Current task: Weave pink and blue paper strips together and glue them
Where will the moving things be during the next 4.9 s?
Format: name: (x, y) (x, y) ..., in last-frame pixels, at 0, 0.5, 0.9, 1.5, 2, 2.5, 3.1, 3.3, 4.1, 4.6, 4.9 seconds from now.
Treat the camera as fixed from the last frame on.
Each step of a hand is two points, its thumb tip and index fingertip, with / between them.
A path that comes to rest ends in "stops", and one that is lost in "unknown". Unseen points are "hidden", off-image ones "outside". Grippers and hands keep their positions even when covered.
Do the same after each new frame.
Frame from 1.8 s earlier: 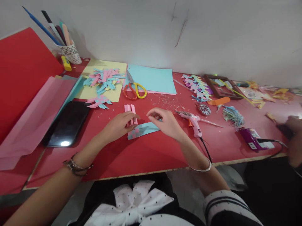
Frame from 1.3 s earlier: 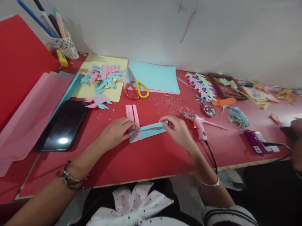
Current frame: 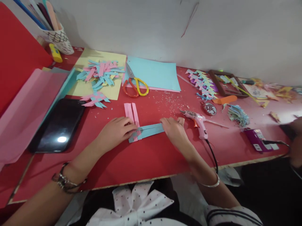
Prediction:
left hand: (133, 130)/(135, 131) (132, 130)/(134, 132) (134, 130)/(133, 132) (130, 126)/(135, 128) (134, 134)/(136, 127) (134, 131)/(136, 126) (135, 131)/(136, 124) (135, 131)/(136, 125) (136, 139)/(136, 129) (135, 140)/(136, 131) (133, 139)/(135, 135)
right hand: (168, 123)/(162, 127) (144, 135)/(139, 130) (155, 132)/(152, 130) (152, 140)/(147, 131) (150, 140)/(146, 133) (144, 138)/(148, 140) (152, 134)/(151, 137) (152, 133)/(150, 136) (141, 139)/(139, 126) (139, 139)/(136, 127) (139, 142)/(135, 128)

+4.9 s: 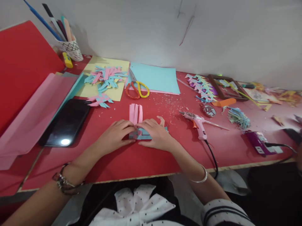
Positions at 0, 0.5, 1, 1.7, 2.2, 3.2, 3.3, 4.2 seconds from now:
pink hot glue gun: (198, 121) (198, 121) (198, 121) (198, 122) (197, 122) (160, 110) (156, 113) (153, 113)
left hand: (134, 138)/(135, 134) (133, 137)/(135, 136) (129, 132)/(134, 129) (137, 127)/(137, 124) (139, 124)/(139, 124) (125, 130)/(127, 133) stops
right hand: (139, 141)/(136, 127) (140, 140)/(138, 128) (138, 139)/(136, 128) (197, 123)/(203, 121) (196, 129)/(197, 127) (158, 119)/(162, 108) (156, 122)/(159, 112) (159, 120)/(158, 112)

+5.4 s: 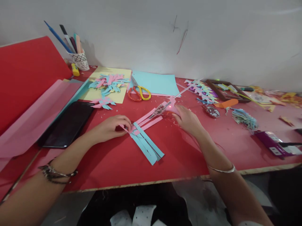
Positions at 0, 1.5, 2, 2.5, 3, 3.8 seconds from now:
pink hot glue gun: (168, 108) (194, 108) stops
left hand: (129, 131)/(129, 133) (134, 126)/(132, 129) (137, 125)/(136, 126) (134, 128)/(135, 126) stops
right hand: (174, 114)/(171, 108) (189, 106)/(191, 107) (147, 113)/(148, 115) (154, 113)/(153, 114) (155, 114)/(154, 116) (158, 113)/(154, 113)

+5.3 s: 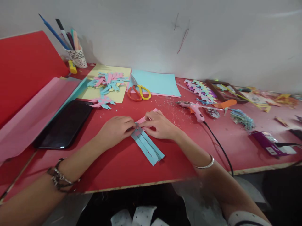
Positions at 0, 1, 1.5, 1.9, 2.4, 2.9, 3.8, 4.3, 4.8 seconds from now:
pink and blue woven paper strips: (141, 135) (141, 133) (141, 133) (141, 132) (140, 134) (140, 134) (141, 131) (134, 85) (140, 133)
left hand: (135, 128)/(134, 129) (135, 127)/(134, 130) (135, 128)/(134, 128) (134, 126)/(134, 121) (135, 127)/(135, 125) (136, 128)/(136, 125) (138, 126)/(136, 123) (129, 76)/(124, 78) (128, 136)/(133, 141)
right hand: (143, 128)/(137, 128) (157, 115)/(160, 121) (154, 118)/(155, 122) (154, 117)/(149, 117) (141, 130)/(138, 128) (142, 129)/(140, 129) (167, 107)/(164, 113) (184, 100)/(186, 109) (182, 100)/(186, 109)

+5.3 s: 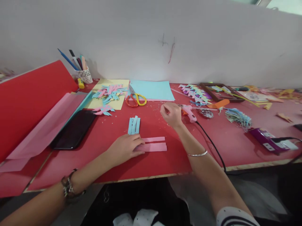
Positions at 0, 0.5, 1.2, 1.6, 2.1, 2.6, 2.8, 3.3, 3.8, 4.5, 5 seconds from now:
pink hot glue gun: (187, 110) (187, 110) (181, 112) (177, 114) (167, 131) (169, 127) (166, 126) (175, 124) (162, 135) (158, 134) (164, 134)
left hand: (143, 151)/(142, 145) (134, 146)/(140, 146) (125, 139)/(126, 149) (130, 136)/(134, 145) (141, 145)/(136, 133) (153, 149)/(143, 151) (156, 146)/(149, 146) (139, 141)/(132, 148) (122, 134)/(123, 144) (123, 133)/(126, 143) (124, 132)/(127, 142)
right hand: (163, 107)/(166, 113) (186, 110)/(185, 115) unknown

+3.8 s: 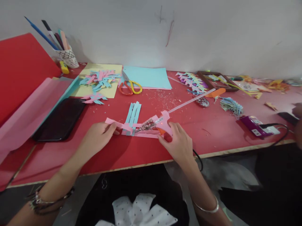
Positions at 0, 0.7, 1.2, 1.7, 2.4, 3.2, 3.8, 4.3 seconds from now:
pink hot glue gun: (159, 124) (155, 123) (162, 123) (169, 124) (181, 124) (210, 110) (171, 101) (170, 100)
left hand: (117, 123)/(119, 134) (118, 122)/(122, 133) (119, 121)/(122, 132) (119, 121)/(122, 132) (119, 122)/(121, 132) (119, 124)/(123, 133) (125, 128)/(123, 139) (130, 137)/(132, 138)
right hand: (162, 133)/(165, 125) (160, 131)/(161, 124) (169, 132)/(167, 125) (175, 132)/(174, 126) (189, 133)/(186, 127) (206, 122)/(209, 112) (166, 106)/(165, 101) (155, 127)/(152, 129)

